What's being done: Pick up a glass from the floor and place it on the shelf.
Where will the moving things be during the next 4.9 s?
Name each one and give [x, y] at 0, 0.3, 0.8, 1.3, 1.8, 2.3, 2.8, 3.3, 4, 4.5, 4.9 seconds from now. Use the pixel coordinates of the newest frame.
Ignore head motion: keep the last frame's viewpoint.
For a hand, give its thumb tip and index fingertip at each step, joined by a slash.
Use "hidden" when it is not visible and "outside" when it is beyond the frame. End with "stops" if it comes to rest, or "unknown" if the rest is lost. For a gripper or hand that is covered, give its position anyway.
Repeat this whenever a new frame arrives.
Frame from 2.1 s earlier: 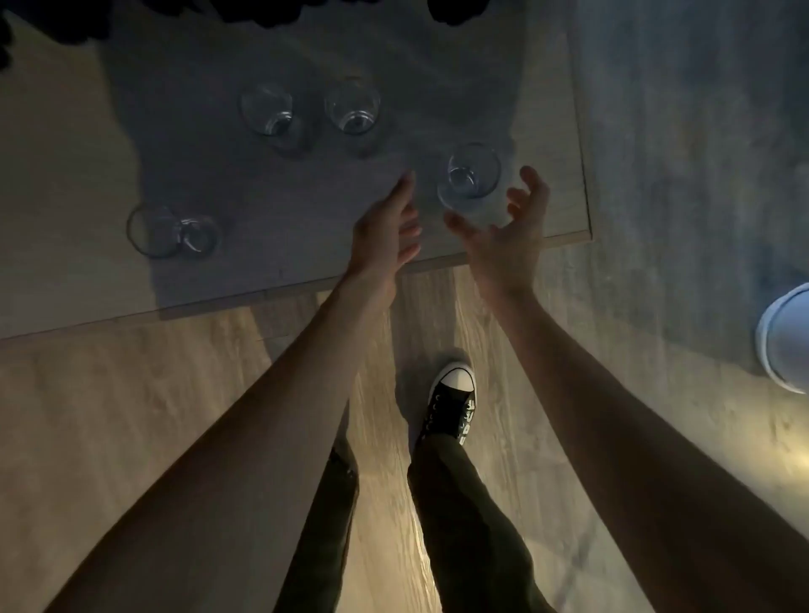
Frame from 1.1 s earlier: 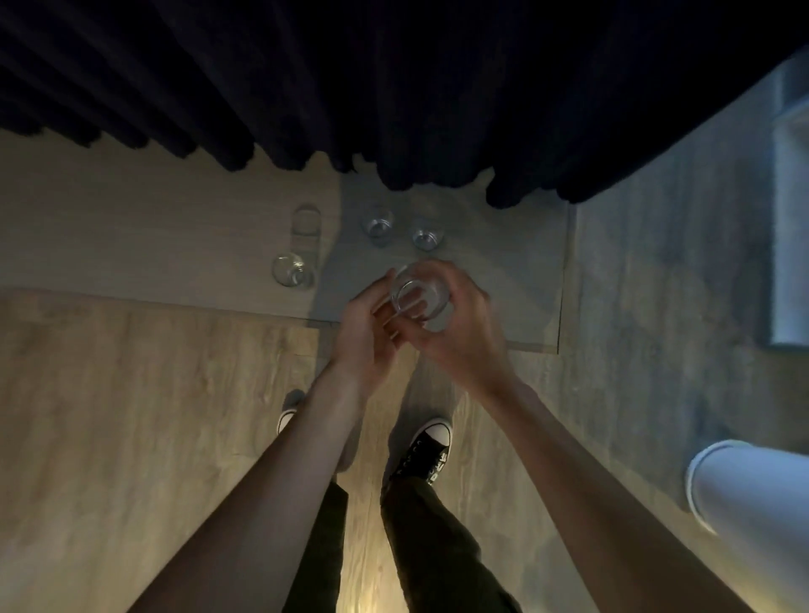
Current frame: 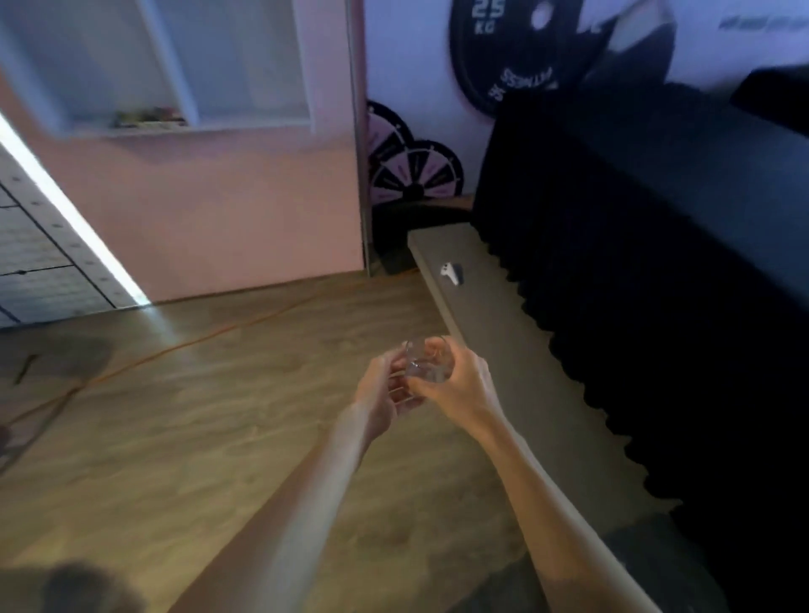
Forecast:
clear drinking glass: [429, 360] [286, 304] [146, 184] [111, 130] [59, 61] outside outside outside outside hidden hidden
left hand: [413, 347]/[424, 363] [272, 292]/[274, 309] [132, 179]/[146, 192] [94, 123]/[116, 145] [46, 53]/[68, 75] outside outside outside outside outside outside
right hand: [406, 380]/[424, 345] [268, 322]/[285, 290] [141, 201]/[138, 177] [101, 134]/[96, 109] [42, 63]/[46, 41] outside outside outside outside outside outside

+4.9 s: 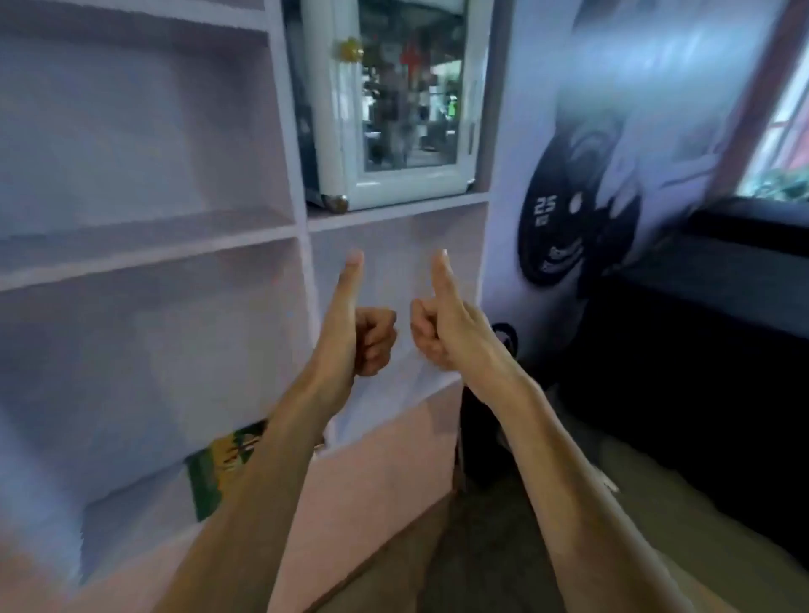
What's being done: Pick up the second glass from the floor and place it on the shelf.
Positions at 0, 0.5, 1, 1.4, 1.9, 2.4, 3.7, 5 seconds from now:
left hand: [366, 255]/[364, 335] outside outside outside outside outside outside outside
right hand: [429, 249]/[438, 330] outside outside outside outside outside outside outside

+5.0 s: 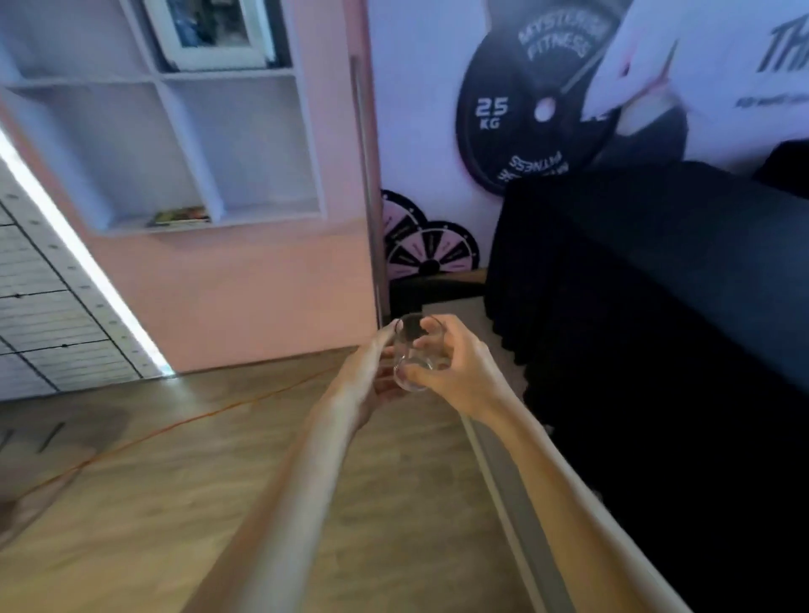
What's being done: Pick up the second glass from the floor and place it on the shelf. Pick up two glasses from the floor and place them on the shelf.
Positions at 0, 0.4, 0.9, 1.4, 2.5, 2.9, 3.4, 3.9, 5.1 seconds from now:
clear drinking glass: [418, 351] [241, 286] [187, 218] [90, 177] [30, 63] [28, 57] [23, 56] [20, 57] hidden
left hand: [405, 325]/[416, 349] [227, 265]/[235, 291] [171, 196]/[189, 223] [61, 155]/[88, 182] [5, 45]/[30, 70] outside/[7, 51] outside/[0, 52] outside [329, 300]/[344, 299]
right hand: [400, 367]/[419, 324] [207, 300]/[238, 266] [161, 217]/[179, 199] [72, 175]/[83, 161] [18, 66]/[27, 52] [14, 58]/[26, 45] [10, 62]/[25, 48] [7, 61]/[27, 48] [327, 316]/[340, 311]

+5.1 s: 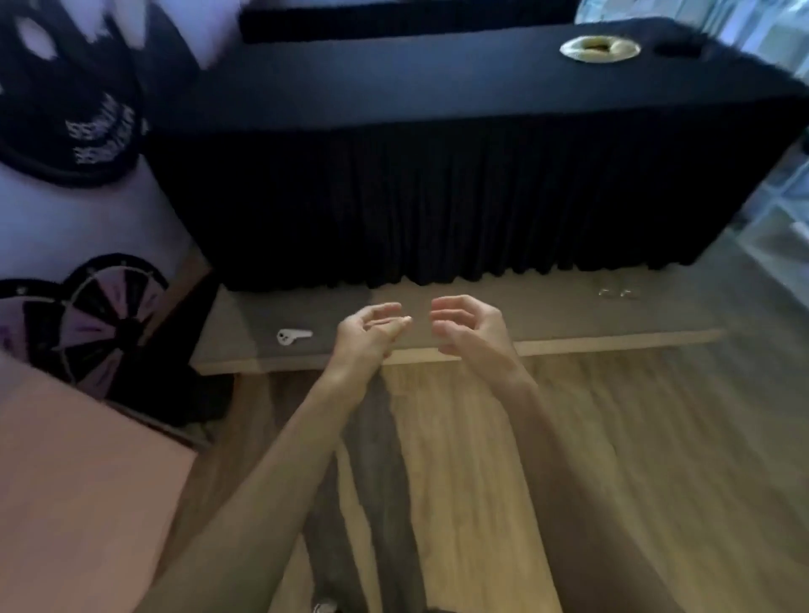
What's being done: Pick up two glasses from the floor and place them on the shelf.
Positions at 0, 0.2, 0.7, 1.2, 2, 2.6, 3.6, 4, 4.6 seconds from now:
clear drinking glass: [627, 288] [627, 288] [627, 288] [627, 288] [627, 288] [627, 288] [648, 266] [618, 200] [553, 244]
left hand: [410, 321]/[403, 308] [496, 297]/[489, 301] [594, 252]/[587, 247] [671, 224]/[666, 228] [671, 226]/[674, 231] [641, 288]/[643, 291] [639, 261]/[644, 263] [611, 205]/[619, 200] [543, 261]/[558, 251]
right hand: [439, 327]/[431, 311] [515, 304]/[513, 301] [613, 253]/[610, 254] [689, 228]/[689, 225] [690, 231]/[687, 230] [646, 286]/[652, 279] [649, 265]/[646, 257] [630, 203]/[613, 193] [579, 259]/[544, 233]

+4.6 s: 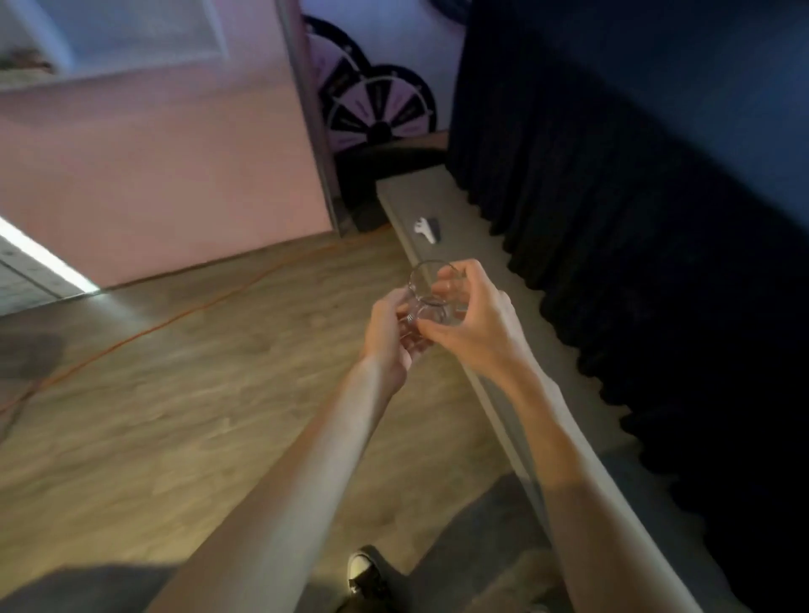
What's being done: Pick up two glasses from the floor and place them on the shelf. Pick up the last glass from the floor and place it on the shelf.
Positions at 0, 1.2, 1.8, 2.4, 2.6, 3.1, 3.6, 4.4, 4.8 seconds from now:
clear drinking glass: [437, 294] outside outside outside outside outside outside hidden hidden
left hand: [414, 294]/[434, 306] outside outside outside outside outside outside outside [163, 81]/[188, 51]
right hand: [411, 322]/[440, 272] outside outside outside outside outside outside outside [169, 82]/[191, 68]

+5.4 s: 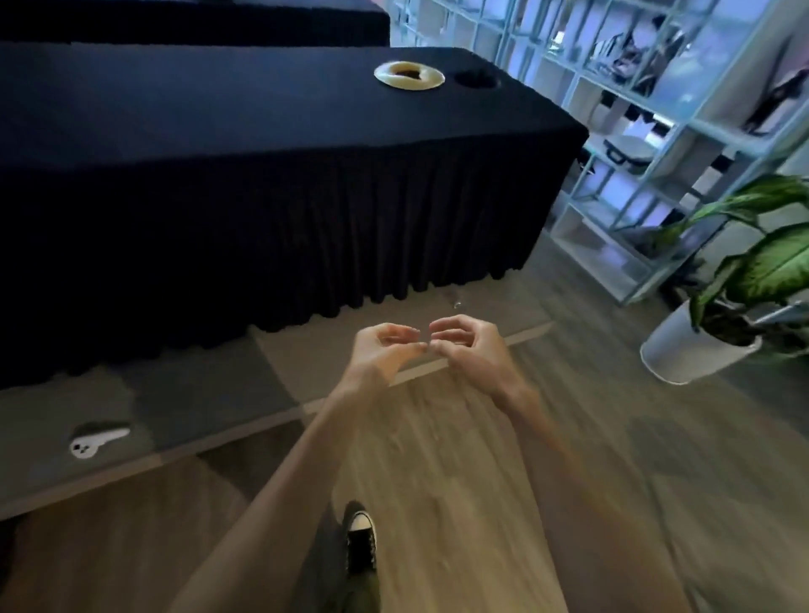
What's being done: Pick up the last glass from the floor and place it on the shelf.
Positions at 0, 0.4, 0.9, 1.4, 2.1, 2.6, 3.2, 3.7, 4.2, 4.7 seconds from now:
clear drinking glass: [456, 298] [456, 298] [456, 298] [456, 298] [456, 298] [460, 303] [446, 300] [420, 269] [429, 350] outside
left hand: [429, 346]/[418, 334] [480, 262]/[477, 271] [512, 248]/[505, 247] [487, 243]/[486, 242] [460, 296]/[453, 299] [447, 300]/[451, 309] [436, 298]/[440, 303] [408, 272]/[419, 272] [415, 365]/[426, 359] outside
right hand: [431, 342]/[430, 329] [491, 274]/[489, 276] [519, 244]/[520, 240] [509, 254]/[508, 246] [468, 305]/[475, 294] [457, 306]/[461, 300] [446, 305]/[442, 294] [428, 276]/[412, 263] [456, 358]/[414, 347] outside

